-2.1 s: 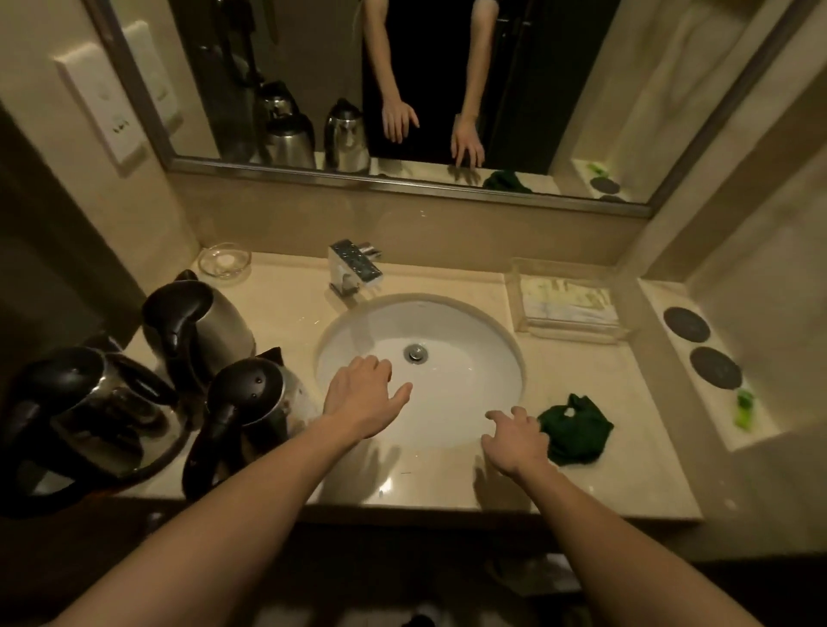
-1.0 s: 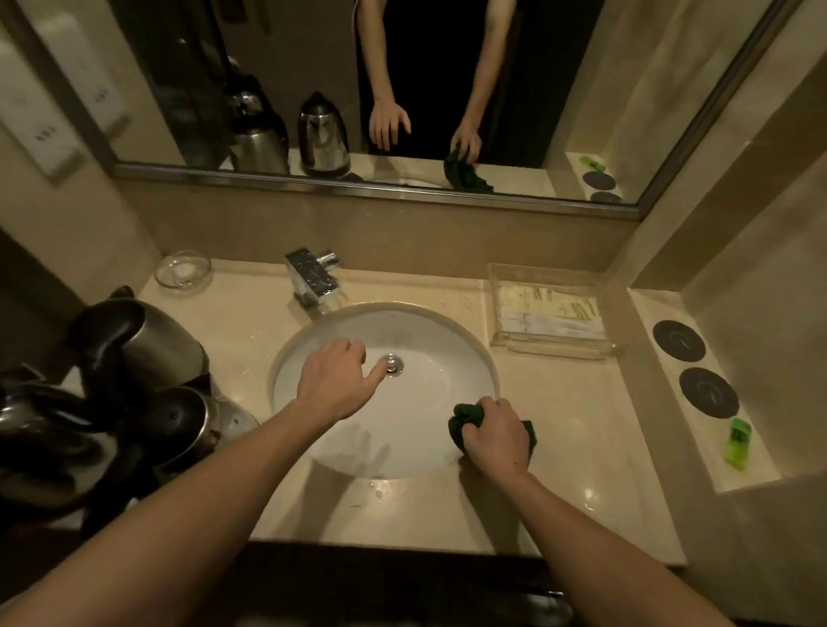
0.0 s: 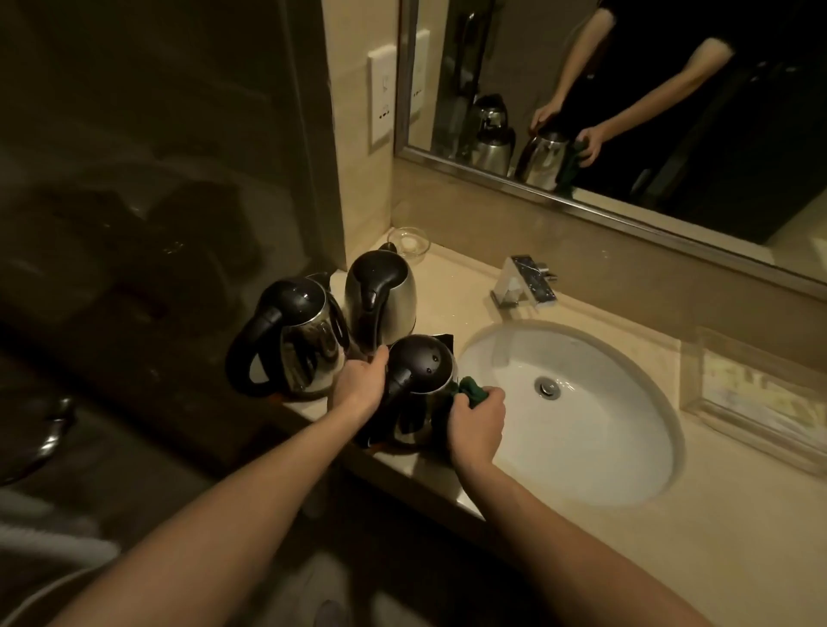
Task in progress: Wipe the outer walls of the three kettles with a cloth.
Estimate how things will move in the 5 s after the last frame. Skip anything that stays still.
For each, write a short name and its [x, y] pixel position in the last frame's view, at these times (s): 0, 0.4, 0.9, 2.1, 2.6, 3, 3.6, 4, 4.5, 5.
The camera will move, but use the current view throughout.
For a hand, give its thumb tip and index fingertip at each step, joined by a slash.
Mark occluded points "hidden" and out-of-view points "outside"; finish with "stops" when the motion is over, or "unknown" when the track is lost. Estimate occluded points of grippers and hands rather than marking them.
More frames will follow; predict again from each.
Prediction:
dark green cloth: [470, 393] [447, 416] [460, 388] [444, 407] [454, 392] [459, 371] [465, 355] [462, 376] [463, 363] [429, 322]
polished steel kettle with black lid: [416, 390] [418, 387] [423, 383] [424, 378] [424, 373] [423, 371] [425, 368] [423, 370] [422, 367] [409, 365]
left hand: [380, 344]/[383, 375] [371, 363]/[383, 394] [383, 357]/[400, 402] [386, 350]/[401, 394] [382, 345]/[403, 390] [381, 343]/[403, 393] [382, 346]/[404, 389] [380, 345]/[403, 388] [375, 353]/[395, 383] [379, 360]/[388, 370]
right hand: [464, 395]/[475, 393] [463, 412]/[461, 409] [458, 388]/[454, 388] [470, 377]/[437, 381] [476, 368]/[441, 376] [482, 345]/[451, 358] [490, 325]/[457, 341] [486, 350]/[457, 363] [441, 367]/[450, 357] [395, 337]/[396, 329]

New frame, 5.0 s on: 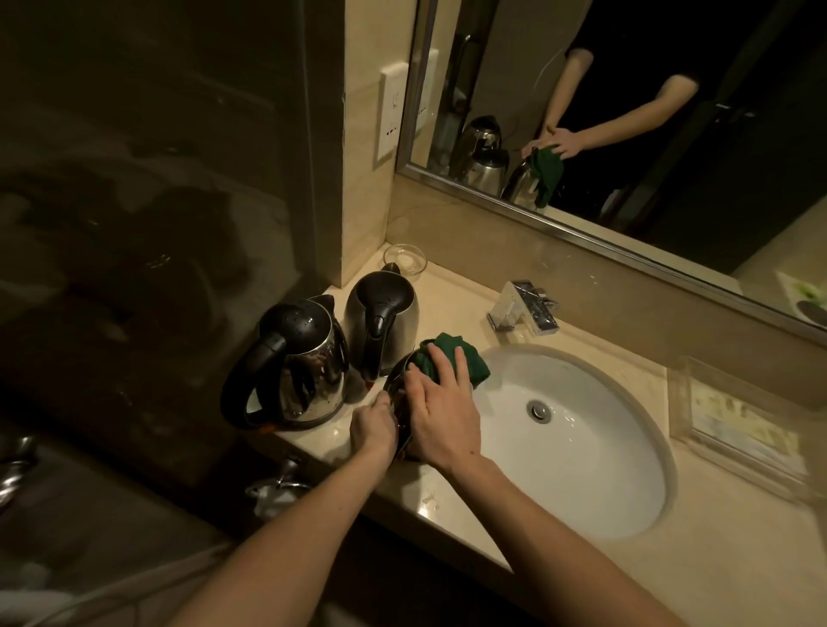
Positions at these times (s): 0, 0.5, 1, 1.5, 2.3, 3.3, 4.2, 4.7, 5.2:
dark green cloth: [455, 359] [471, 369] [476, 405] [458, 404] [471, 417] [476, 404] [479, 402] [447, 358] [453, 365]
polished steel kettle with black lid: [411, 392] [428, 397] [427, 392] [426, 388] [434, 400] [431, 409] stops
left hand: [384, 388]/[390, 398] [378, 386]/[389, 412] [381, 382]/[395, 411] [381, 381]/[386, 397] [390, 377]/[404, 406] [379, 368]/[387, 405] [374, 360]/[375, 398] [364, 356]/[366, 390] [362, 356]/[365, 392]
right hand: [412, 370]/[407, 358] [471, 381]/[458, 380] [437, 422]/[445, 390] [405, 442]/[414, 398] [485, 384]/[459, 389] [495, 374]/[455, 386] [490, 358]/[465, 388] [472, 331]/[433, 355] [470, 326]/[432, 357]

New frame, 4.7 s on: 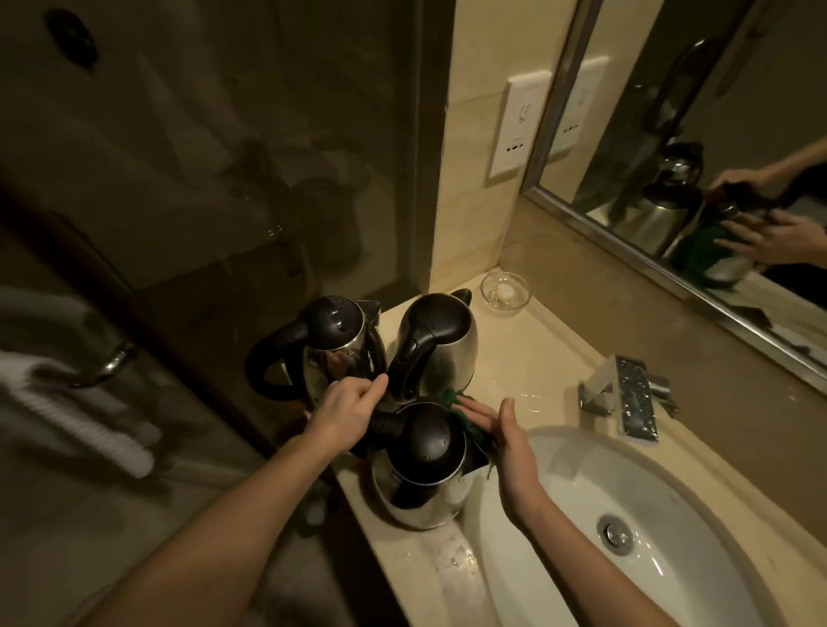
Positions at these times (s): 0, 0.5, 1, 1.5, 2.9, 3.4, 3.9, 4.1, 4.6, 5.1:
dark green cloth: [465, 416] [472, 426] [468, 426] [460, 418] [471, 484] [464, 470] [451, 442] [450, 457] [453, 508] [475, 529]
polished steel kettle with black lid: [423, 462] [422, 462] [424, 463] [425, 462] [429, 455] [431, 451] [424, 448] [427, 450] [429, 454] [446, 441]
left hand: [382, 376]/[363, 411] [380, 375]/[364, 413] [386, 375]/[366, 413] [382, 373]/[363, 411] [377, 380]/[380, 422] [382, 385]/[384, 419] [383, 388]/[390, 423] [383, 387]/[389, 421] [387, 391]/[382, 430] [399, 393]/[403, 436]
right hand: [507, 398]/[453, 405] [509, 391]/[453, 407] [476, 379]/[433, 404] [459, 371]/[418, 405] [491, 467]/[480, 448] [460, 464]/[476, 449] [403, 445]/[438, 411] [398, 466]/[439, 432] [503, 505]/[468, 482] [548, 556]/[502, 527]

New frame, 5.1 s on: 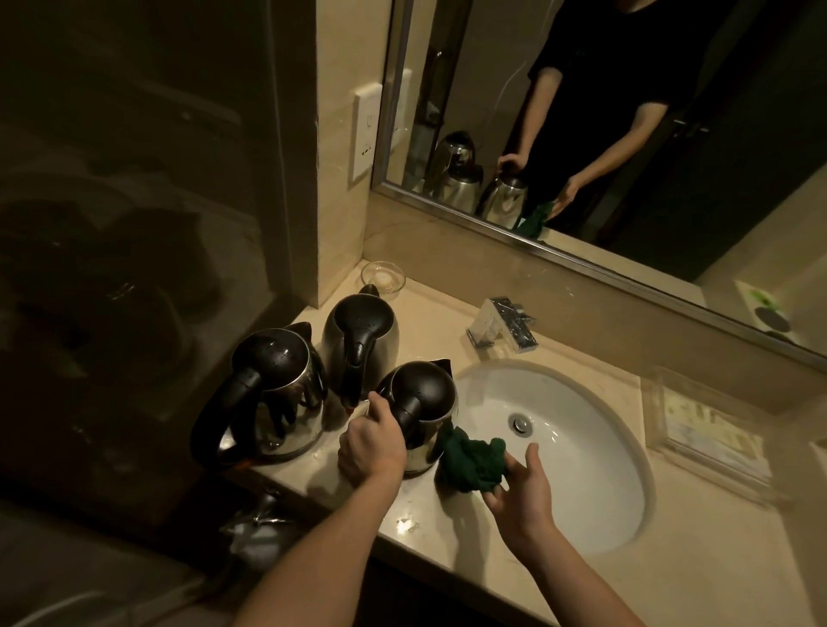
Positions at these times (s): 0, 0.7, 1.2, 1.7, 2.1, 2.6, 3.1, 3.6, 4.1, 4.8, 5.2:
dark green cloth: [470, 462] [468, 447] [473, 448] [462, 452] [463, 452] [454, 458] [460, 459] [459, 459] [438, 447] [415, 444] [416, 446]
polished steel kettle with black lid: [416, 412] [444, 341] [443, 314] stops
brushed steel kettle with black lid: [359, 343] [359, 343] [359, 343] [359, 343] [359, 343] [362, 340] [370, 364] [385, 405] stops
left hand: [370, 391]/[388, 425] [414, 321]/[428, 352] [416, 290]/[425, 321] [434, 284]/[431, 317] [408, 323]/[386, 314] [373, 349]/[344, 344] [379, 376]/[350, 367] [399, 427]/[369, 415] [352, 401]/[373, 435] [349, 401]/[358, 429] [349, 398]/[356, 428]
right hand: [526, 445]/[486, 449] [495, 416]/[469, 428] [493, 428]/[476, 432] [463, 445]/[456, 436] [429, 463]/[427, 452] [419, 465]/[432, 444] [434, 464]/[437, 447] [434, 451]/[441, 434] [430, 419]/[411, 421] [427, 413]/[404, 412] [439, 406]/[411, 416]

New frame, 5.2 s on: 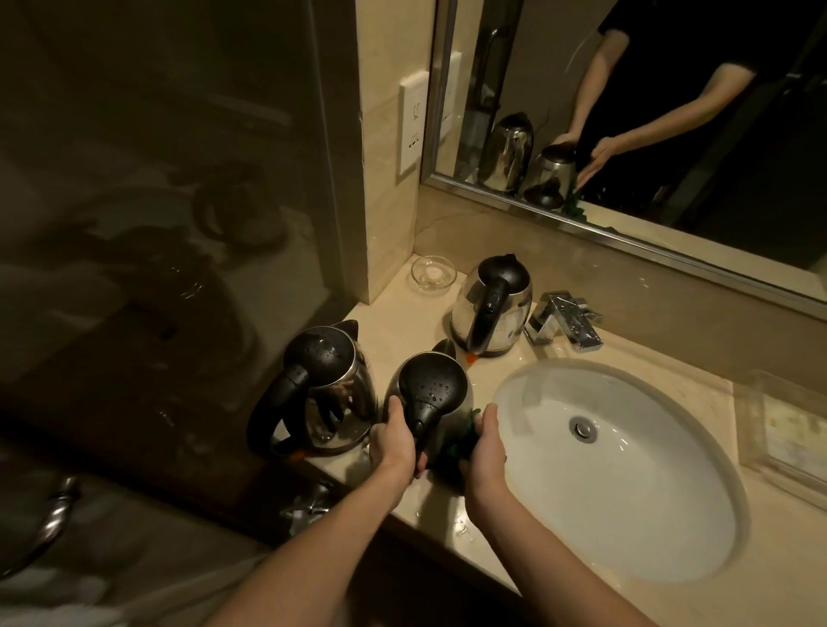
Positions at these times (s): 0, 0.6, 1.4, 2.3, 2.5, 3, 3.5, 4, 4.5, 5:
dark green cloth: [463, 450] [470, 446] [487, 410] [495, 395] [488, 391] [480, 382] [473, 379] [475, 380] [470, 381] [475, 429]
left hand: [395, 397]/[404, 427] [393, 392]/[407, 433] [395, 391]/[408, 436] [390, 392]/[397, 426] [392, 384]/[390, 419] [345, 442]/[331, 494] [341, 444]/[324, 492] [356, 425]/[336, 473] [367, 412]/[343, 460] [386, 394]/[378, 434]
right hand: [488, 408]/[458, 418] [496, 392]/[462, 403] [498, 354]/[455, 368] [461, 398]/[471, 371] [435, 407]/[450, 370] [412, 390]/[435, 360] [404, 380]/[431, 352] [402, 384]/[427, 355] [397, 378]/[427, 352] [481, 368]/[454, 387]

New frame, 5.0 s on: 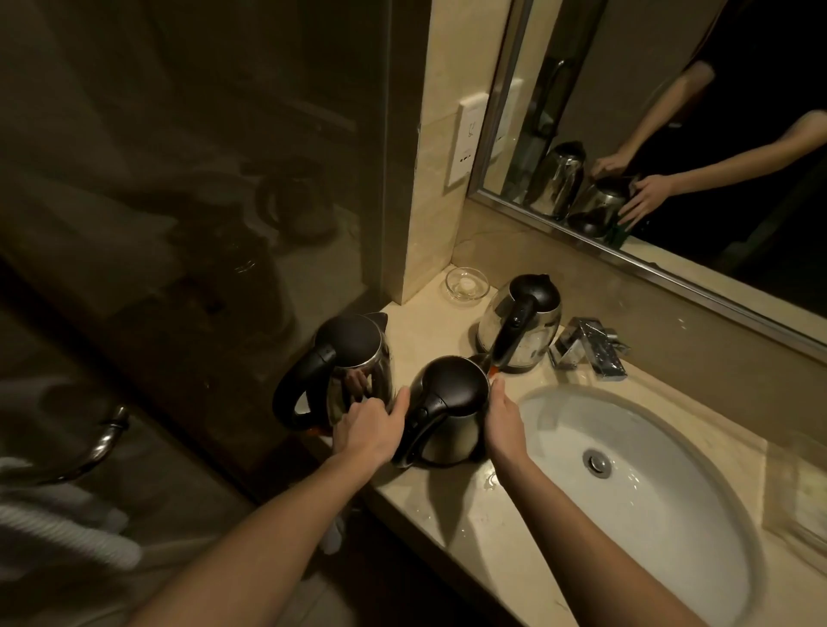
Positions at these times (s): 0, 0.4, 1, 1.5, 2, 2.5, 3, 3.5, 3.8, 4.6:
dark green cloth: [483, 433] [488, 439] [496, 422] [496, 419] [479, 390] [465, 384] [438, 382] [432, 380] [456, 383] [523, 449]
brushed steel kettle with black lid: [447, 410] [456, 407] [451, 416] [453, 426] [454, 427] [458, 425] [460, 422] [458, 424] [455, 427] [459, 391]
left hand: [404, 385]/[390, 422] [418, 374]/[424, 419] [404, 381]/[402, 427] [413, 386]/[401, 432] [411, 387]/[400, 423] [408, 378]/[398, 423] [414, 377]/[397, 422] [409, 381]/[393, 421] [402, 382]/[394, 420] [404, 376]/[414, 407]
right hand: [498, 375]/[469, 390] [508, 385]/[478, 399] [522, 374]/[487, 385] [525, 368]/[476, 397] [503, 353]/[461, 390] [489, 350]/[451, 387] [448, 342]/[428, 388] [434, 336]/[419, 388] [502, 361]/[463, 393] [563, 409]/[529, 427]

